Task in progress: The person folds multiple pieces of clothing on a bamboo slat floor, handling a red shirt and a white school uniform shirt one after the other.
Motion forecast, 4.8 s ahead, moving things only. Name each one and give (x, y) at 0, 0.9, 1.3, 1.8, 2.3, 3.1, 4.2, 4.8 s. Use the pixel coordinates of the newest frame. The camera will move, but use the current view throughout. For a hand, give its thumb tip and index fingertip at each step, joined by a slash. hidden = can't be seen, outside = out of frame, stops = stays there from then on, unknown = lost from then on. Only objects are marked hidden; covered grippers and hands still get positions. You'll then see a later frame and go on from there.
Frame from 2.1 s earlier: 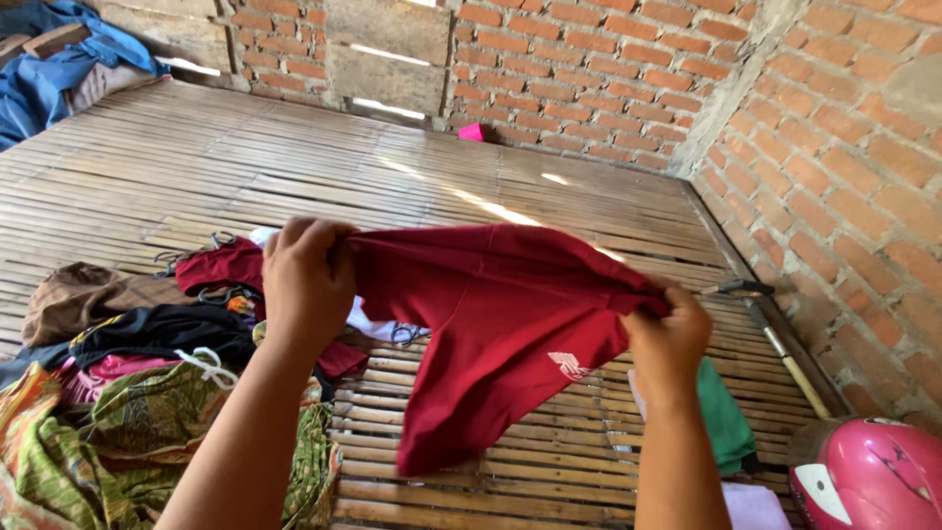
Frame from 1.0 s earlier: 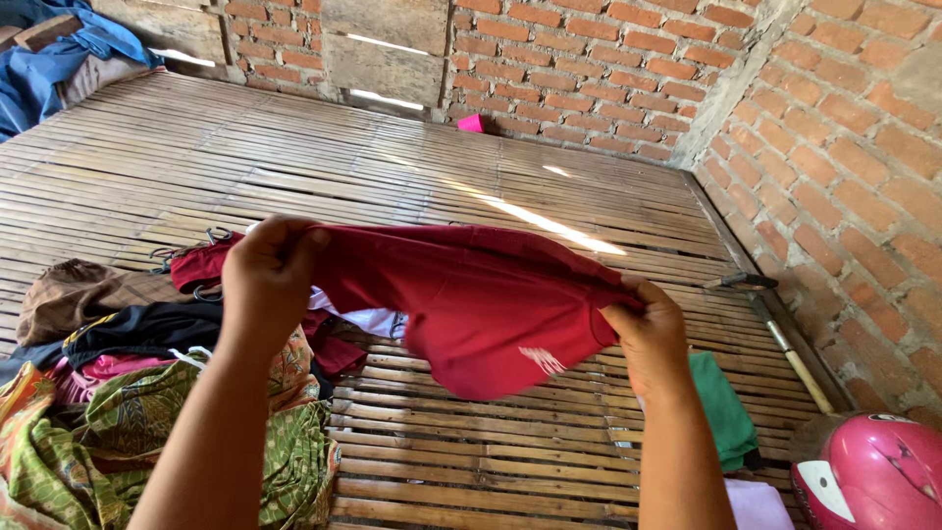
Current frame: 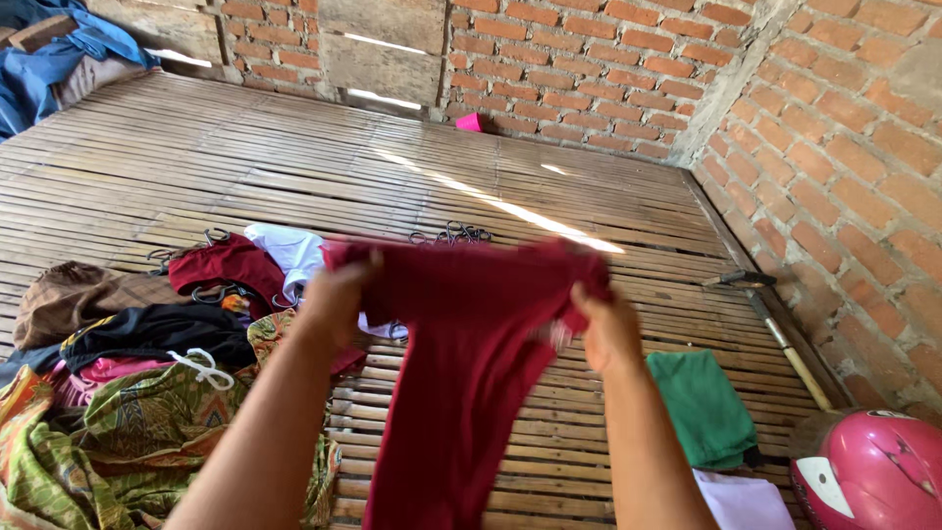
dark red shirt with white print: (456, 346) (432, 446) (432, 449) (428, 468) (431, 446) (431, 442) (431, 442) (431, 458)
left hand: (379, 253)/(382, 260) outside outside/(347, 522) outside outside/(438, 490) outside/(418, 513) outside (405, 529)/(395, 528)
right hand: (576, 288)/(576, 274) outside outside outside (467, 509)/outside (450, 500)/(447, 504) outside (471, 503)/(465, 503)

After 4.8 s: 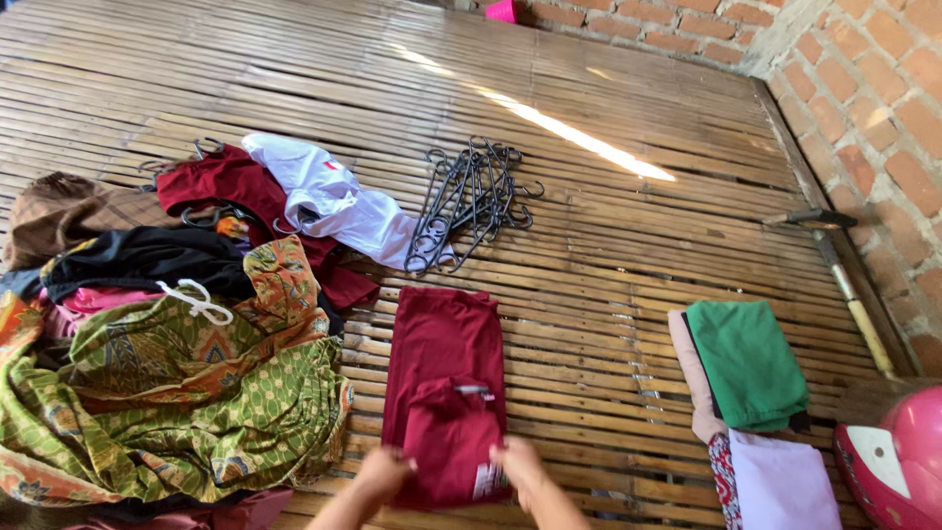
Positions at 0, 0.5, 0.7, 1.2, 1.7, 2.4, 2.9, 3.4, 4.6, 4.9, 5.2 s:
dark red shirt with white print: (446, 397) (450, 366) (454, 359) (500, 267) (470, 388) (452, 431) (473, 389) (466, 305) (430, 418) (431, 417) (428, 430)
left hand: (418, 466)/(409, 460) (413, 387)/(402, 373) (430, 360)/(430, 329) (455, 311)/(461, 253) (429, 335)/(444, 311) (390, 398)/(411, 375) (446, 302)/(447, 276) (428, 371)/(432, 358) (389, 421)/(389, 394) (391, 425)/(365, 414) (401, 425)/(395, 429)
right hand: (485, 445)/(479, 443) (505, 375)/(503, 375) (511, 351)/(515, 324) (571, 268)/(597, 226) (546, 344)/(541, 300) (517, 400)/(506, 397) (563, 294)/(555, 295) (547, 380)/(529, 361) (475, 433)/(474, 422) (474, 425)/(485, 425) (457, 445)/(455, 437)

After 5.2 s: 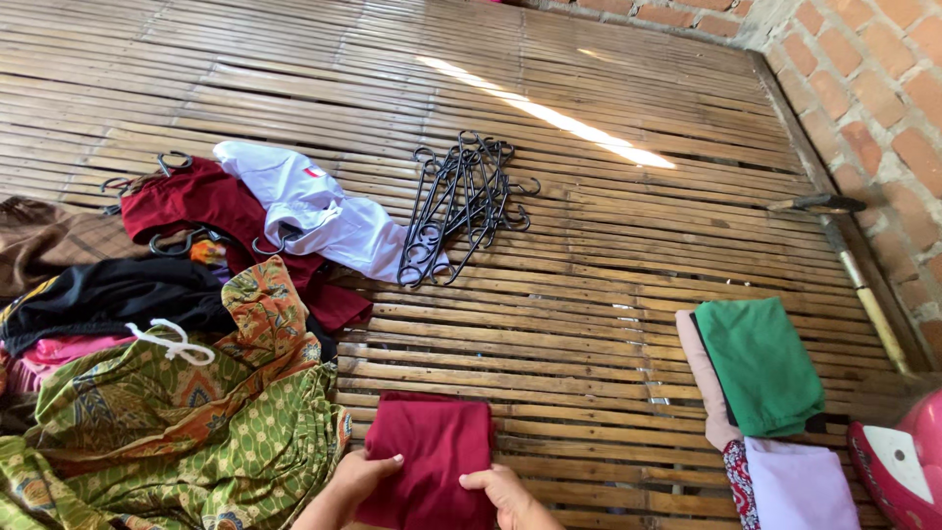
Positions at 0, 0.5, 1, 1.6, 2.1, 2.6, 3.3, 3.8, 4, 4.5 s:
dark red shirt with white print: (430, 459) (438, 447) (441, 488) (443, 502) (444, 506) (444, 503) (492, 449) (605, 454) (642, 450) (778, 344)
left hand: (400, 457)/(394, 459) (397, 450)/(403, 445) (399, 511)/(389, 509) (410, 469)/(401, 447) (405, 461)/(405, 456) (404, 459)/(402, 445) (465, 435)/(466, 427) (585, 450)/(588, 399) (620, 425)/(637, 391) (771, 307)/(787, 282)
right hand: (461, 475)/(458, 464) (488, 460)/(479, 446) outside/(466, 516) (489, 491)/(508, 475) (512, 498)/(509, 493) (504, 489)/(524, 476) (551, 467)/(545, 449) (671, 490)/(682, 458) (705, 481)/(724, 460) (810, 375)/(844, 374)

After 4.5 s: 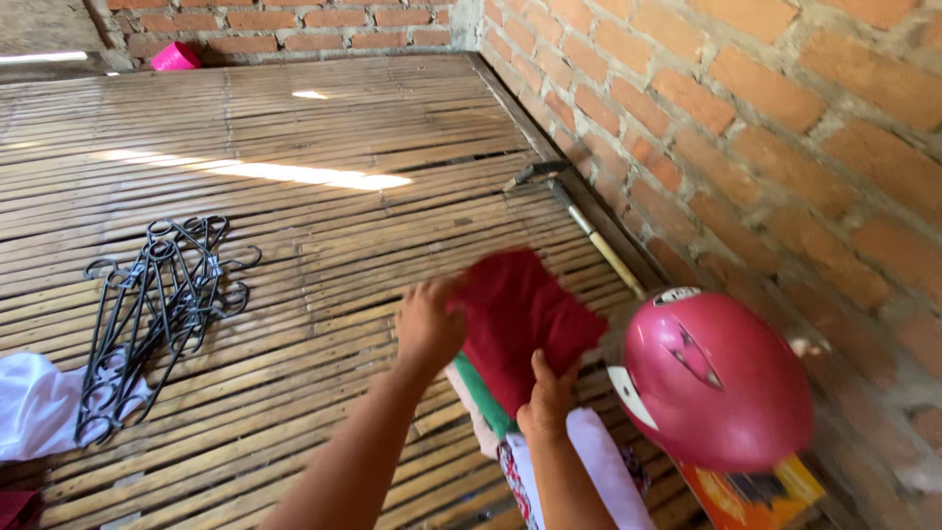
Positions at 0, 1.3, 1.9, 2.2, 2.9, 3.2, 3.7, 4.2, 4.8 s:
dark red shirt with white print: (523, 324) (543, 342) stops
white school uniform shirt: (47, 405) (47, 405) (47, 405) (47, 405) outside outside outside outside outside
left hand: (456, 309)/(463, 279) outside outside outside outside outside outside outside outside
right hand: (536, 352)/(572, 335) outside/(170, 488) outside outside outside outside outside outside outside

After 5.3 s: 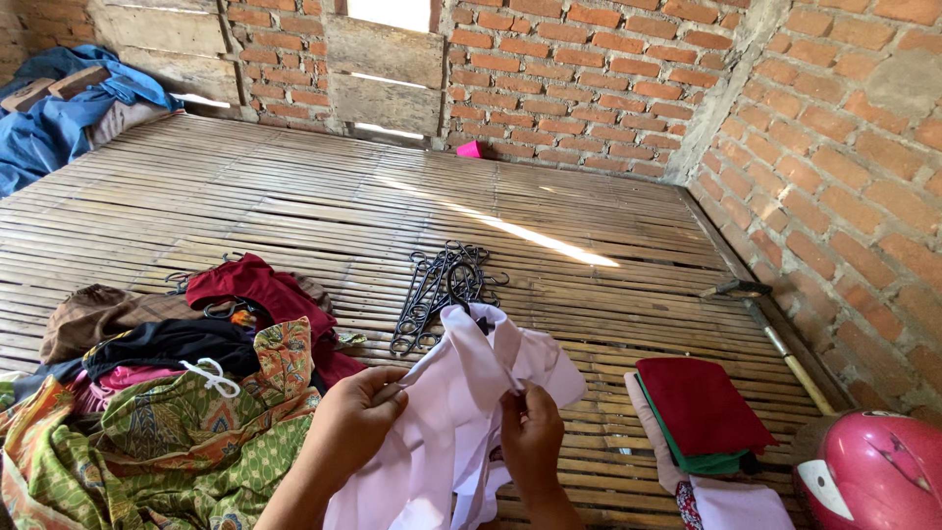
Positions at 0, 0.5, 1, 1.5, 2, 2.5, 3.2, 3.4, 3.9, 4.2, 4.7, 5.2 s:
white school uniform shirt: (456, 420) (464, 415) (462, 408) (471, 406) (464, 402) (453, 415) (435, 428) (436, 434) (442, 433) (441, 436) (435, 437) (426, 454)
black plastic hanger: (468, 302) (483, 319) (483, 303) (503, 311) (476, 318) (468, 336) (475, 379) (463, 377) (439, 374) (447, 377) (452, 376) (383, 386)
left hand: (405, 396)/(413, 379) (423, 403)/(430, 382) (423, 394)/(424, 375) (432, 405)/(439, 375) (419, 397)/(422, 372) (423, 393)/(421, 369) (453, 419)/(450, 426) (453, 422)/(451, 426) (454, 429)/(450, 433) (454, 435)/(448, 437) (447, 421)/(442, 427) (447, 409)/(448, 410)
right hand: (508, 393)/(513, 386) (509, 414)/(516, 419) (502, 411)/(497, 414) (509, 411)/(513, 415) (505, 411)/(515, 425) (492, 399)/(498, 407) (467, 412)/(462, 418) (459, 425)/(461, 426) (459, 428)/(462, 435) (458, 434)/(463, 441) (449, 437)/(448, 434) (485, 398)/(484, 401)

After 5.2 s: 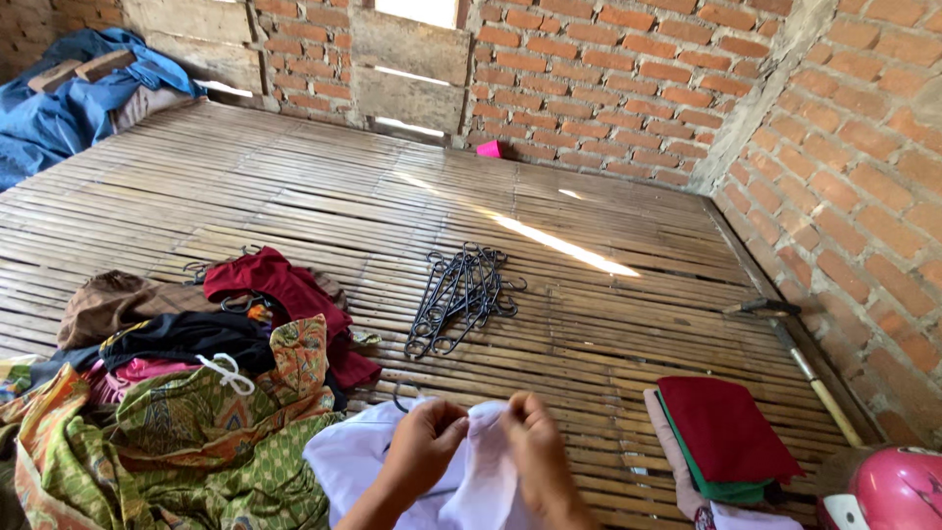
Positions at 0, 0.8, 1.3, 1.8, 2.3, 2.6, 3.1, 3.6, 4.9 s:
white school uniform shirt: (442, 471) (491, 464) (471, 452) (471, 452) (471, 452) (467, 457) (471, 455) (507, 410) (483, 463)
black plastic hanger: (402, 400) (431, 419) (438, 372) (463, 359) (453, 297) stops
left hand: (465, 424)/(465, 424) (425, 383)/(433, 390) (405, 328)/(386, 310) (454, 437)/(448, 461) (455, 376)/(450, 370) (415, 438)/(413, 430) (459, 414)/(463, 418) (495, 422)/(484, 402) (465, 410)/(439, 375)
right hand: (504, 415)/(503, 418) (592, 392)/(598, 387) (485, 441)/(479, 445) (478, 424)/(473, 427) (477, 378)/(490, 362) (473, 428)/(476, 427) (489, 441)/(480, 452) (568, 364)/(552, 347) (550, 358)/(555, 345)

